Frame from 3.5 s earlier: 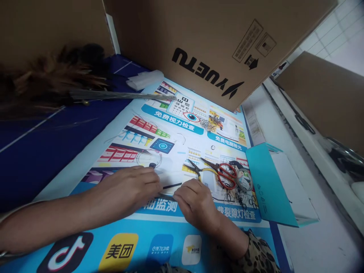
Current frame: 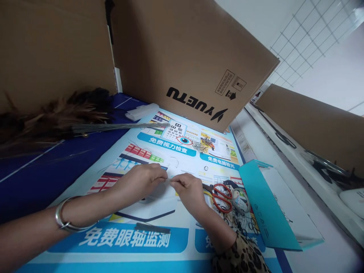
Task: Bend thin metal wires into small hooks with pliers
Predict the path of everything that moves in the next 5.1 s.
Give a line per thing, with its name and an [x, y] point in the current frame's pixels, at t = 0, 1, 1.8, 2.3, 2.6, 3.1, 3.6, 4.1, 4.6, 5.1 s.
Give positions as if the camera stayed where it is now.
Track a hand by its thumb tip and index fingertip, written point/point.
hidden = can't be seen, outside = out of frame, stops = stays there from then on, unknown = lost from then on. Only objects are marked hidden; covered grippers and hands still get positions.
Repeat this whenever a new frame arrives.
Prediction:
thin bent metal wires: [169, 180] [168, 170] [168, 168] [171, 172] [170, 172] [169, 173] [169, 172] [169, 172] [169, 172] [168, 179]
right hand: [172, 183]/[167, 185] [168, 167]/[170, 168] [168, 167]/[171, 170] [172, 169]/[174, 171] [171, 171]/[173, 170] [169, 170]/[173, 173] [168, 171]/[172, 173] [168, 171]/[172, 173] [169, 171]/[172, 173] [171, 181]/[171, 179]

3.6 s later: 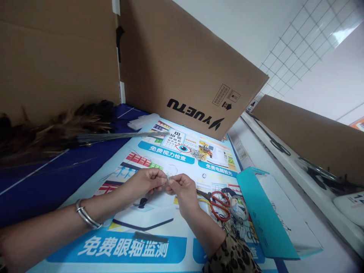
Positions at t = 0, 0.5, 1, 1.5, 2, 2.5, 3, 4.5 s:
thin bent metal wires: [168, 180] [168, 180] [168, 179] [167, 187] [166, 190] [164, 190] [164, 192] [164, 194]
left hand: [170, 181]/[165, 184] [171, 181]/[165, 184] [170, 181]/[165, 184] [165, 175]/[162, 180] [150, 222]/[158, 223] [139, 229]/[157, 230] [152, 224]/[154, 231] [149, 223]/[142, 237]
right hand: [167, 179]/[171, 181] [167, 179]/[170, 181] [167, 179]/[170, 181] [169, 189]/[169, 187] [173, 186]/[171, 188] [169, 193]/[165, 196] [170, 212]/[170, 219] [165, 232]/[166, 236]

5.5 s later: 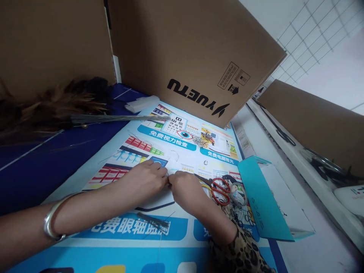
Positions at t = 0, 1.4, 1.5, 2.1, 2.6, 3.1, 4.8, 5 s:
left hand: [157, 179]/[159, 185] [168, 171]/[165, 174] stops
right hand: [172, 183]/[171, 186] [169, 173]/[171, 173] [169, 171]/[171, 171] [168, 169]/[172, 171] [167, 170]/[172, 172] [167, 171]/[172, 173] [169, 192]/[169, 197] [170, 194]/[170, 200]

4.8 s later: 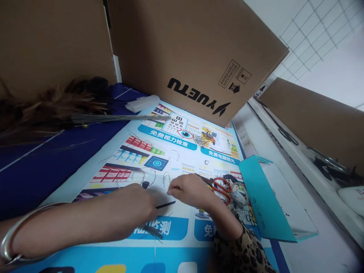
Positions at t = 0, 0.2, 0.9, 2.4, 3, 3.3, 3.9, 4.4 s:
right hand: [170, 192]/[170, 197] [170, 194]/[171, 199] [163, 210]/[163, 213] [170, 194]/[170, 197] [173, 185]/[171, 191] [175, 180]/[169, 185] [170, 172]/[172, 172] [169, 170]/[172, 171]

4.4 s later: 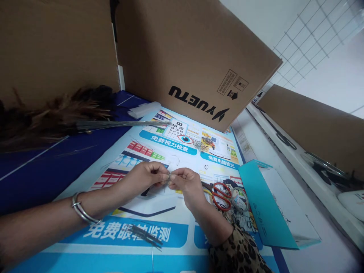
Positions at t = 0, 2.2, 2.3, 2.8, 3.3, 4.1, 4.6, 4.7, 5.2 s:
left hand: [171, 177]/[166, 179] [148, 226]/[160, 225] [149, 226]/[164, 225] [152, 198]/[149, 204] [149, 185]/[148, 195] [154, 183]/[156, 192] [151, 181]/[154, 190] [151, 180]/[155, 187] [163, 175]/[163, 179]
right hand: [169, 175]/[172, 176] [170, 179]/[169, 182] [169, 179]/[169, 182] [167, 194]/[165, 201] [168, 190]/[166, 197] [171, 191]/[169, 194] [172, 185]/[170, 190] [172, 183]/[168, 188] [168, 179]/[169, 180]

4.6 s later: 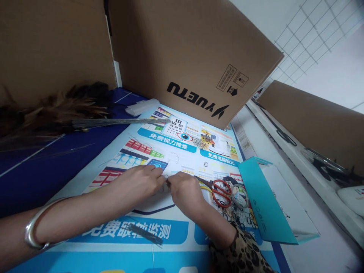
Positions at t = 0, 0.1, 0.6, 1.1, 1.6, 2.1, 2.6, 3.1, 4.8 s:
left hand: [151, 179]/[154, 187] [150, 178]/[155, 185] [162, 173]/[163, 177] [168, 175]/[164, 179] [170, 174]/[166, 178] [171, 175]/[166, 179] unknown
right hand: [172, 183]/[169, 188] [172, 181]/[168, 186] [168, 177]/[169, 178] [167, 175]/[170, 176] [167, 174]/[170, 175] [168, 175]/[171, 176] [171, 182]/[169, 182] [172, 179]/[168, 182] [166, 190]/[161, 196]

